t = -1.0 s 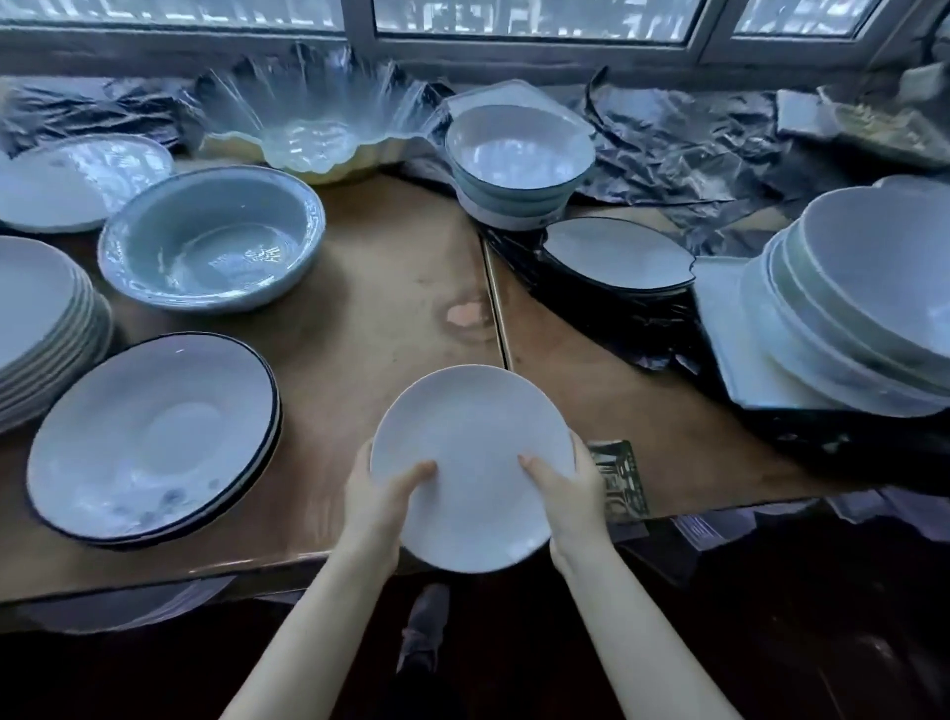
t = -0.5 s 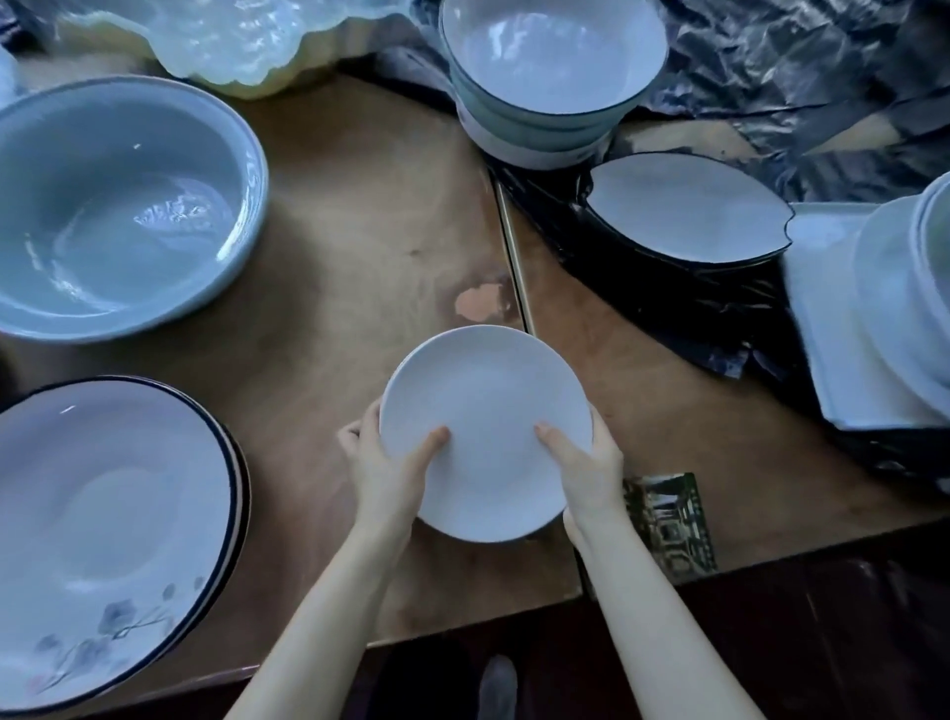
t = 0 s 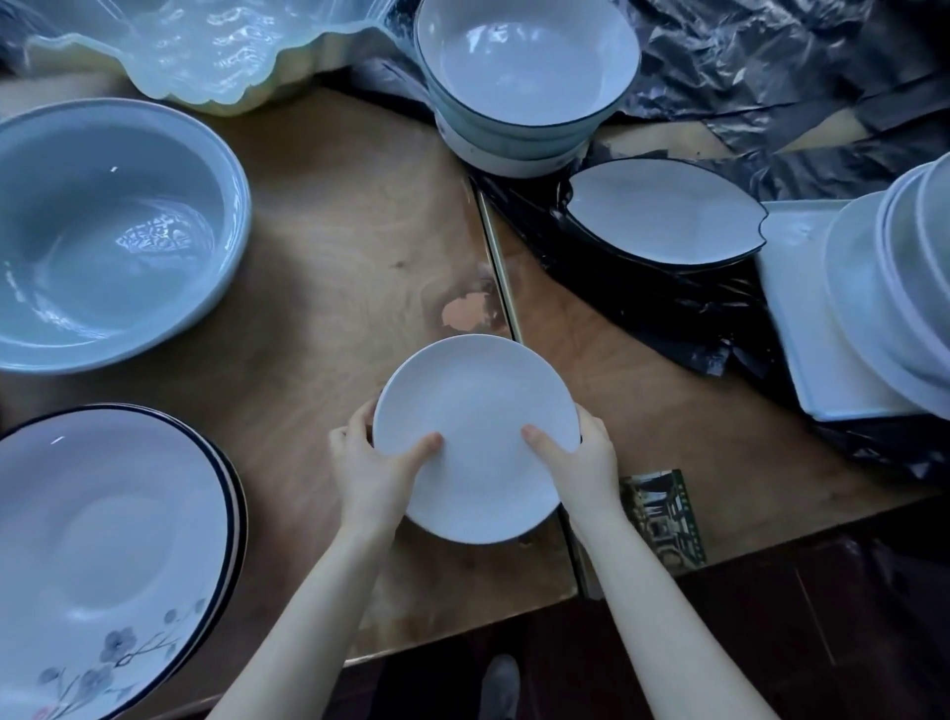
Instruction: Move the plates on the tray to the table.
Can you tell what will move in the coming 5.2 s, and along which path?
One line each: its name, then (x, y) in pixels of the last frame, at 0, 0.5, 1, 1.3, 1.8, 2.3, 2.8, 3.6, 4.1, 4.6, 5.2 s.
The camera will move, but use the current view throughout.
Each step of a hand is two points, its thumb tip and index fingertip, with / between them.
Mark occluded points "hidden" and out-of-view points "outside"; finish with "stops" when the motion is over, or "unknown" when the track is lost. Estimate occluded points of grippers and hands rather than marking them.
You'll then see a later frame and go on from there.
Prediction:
left hand: (436, 433)/(388, 397) (432, 434)/(383, 405) (745, 573)/(746, 530) outside unknown
right hand: (527, 425)/(546, 400) (528, 423)/(552, 403) (928, 700)/(936, 634) outside unknown

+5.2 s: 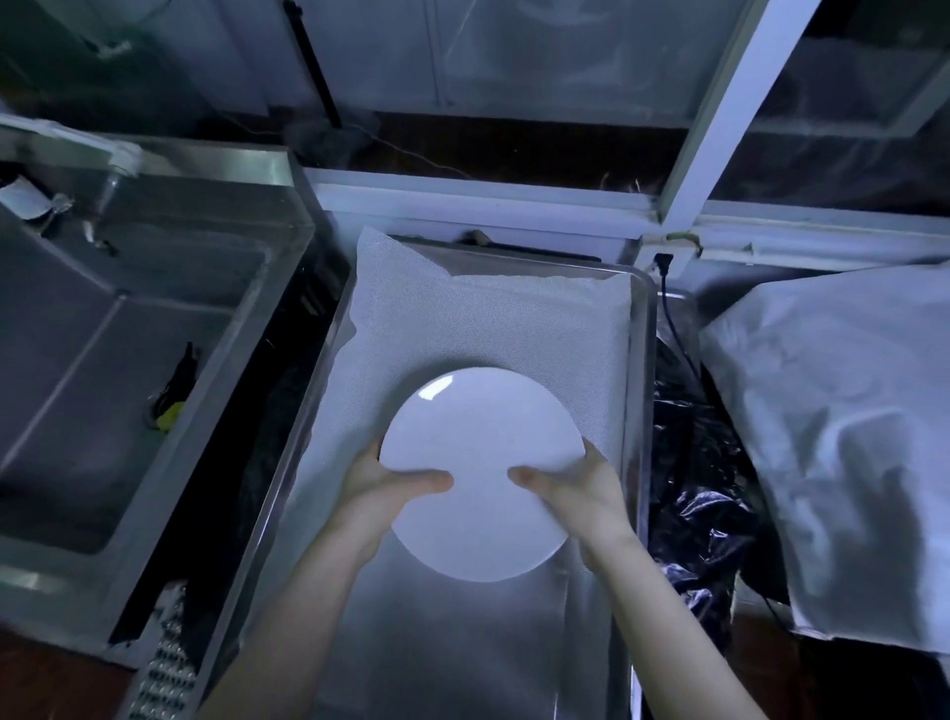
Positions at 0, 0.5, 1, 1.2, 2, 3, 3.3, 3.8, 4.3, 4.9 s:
stack of small white plates: (481, 472) (481, 535) outside hidden hidden hidden hidden hidden hidden hidden
left hand: (450, 487)/(433, 444) (436, 551)/(426, 456) outside unknown
right hand: (510, 477)/(542, 442) (511, 563)/(562, 513) outside unknown

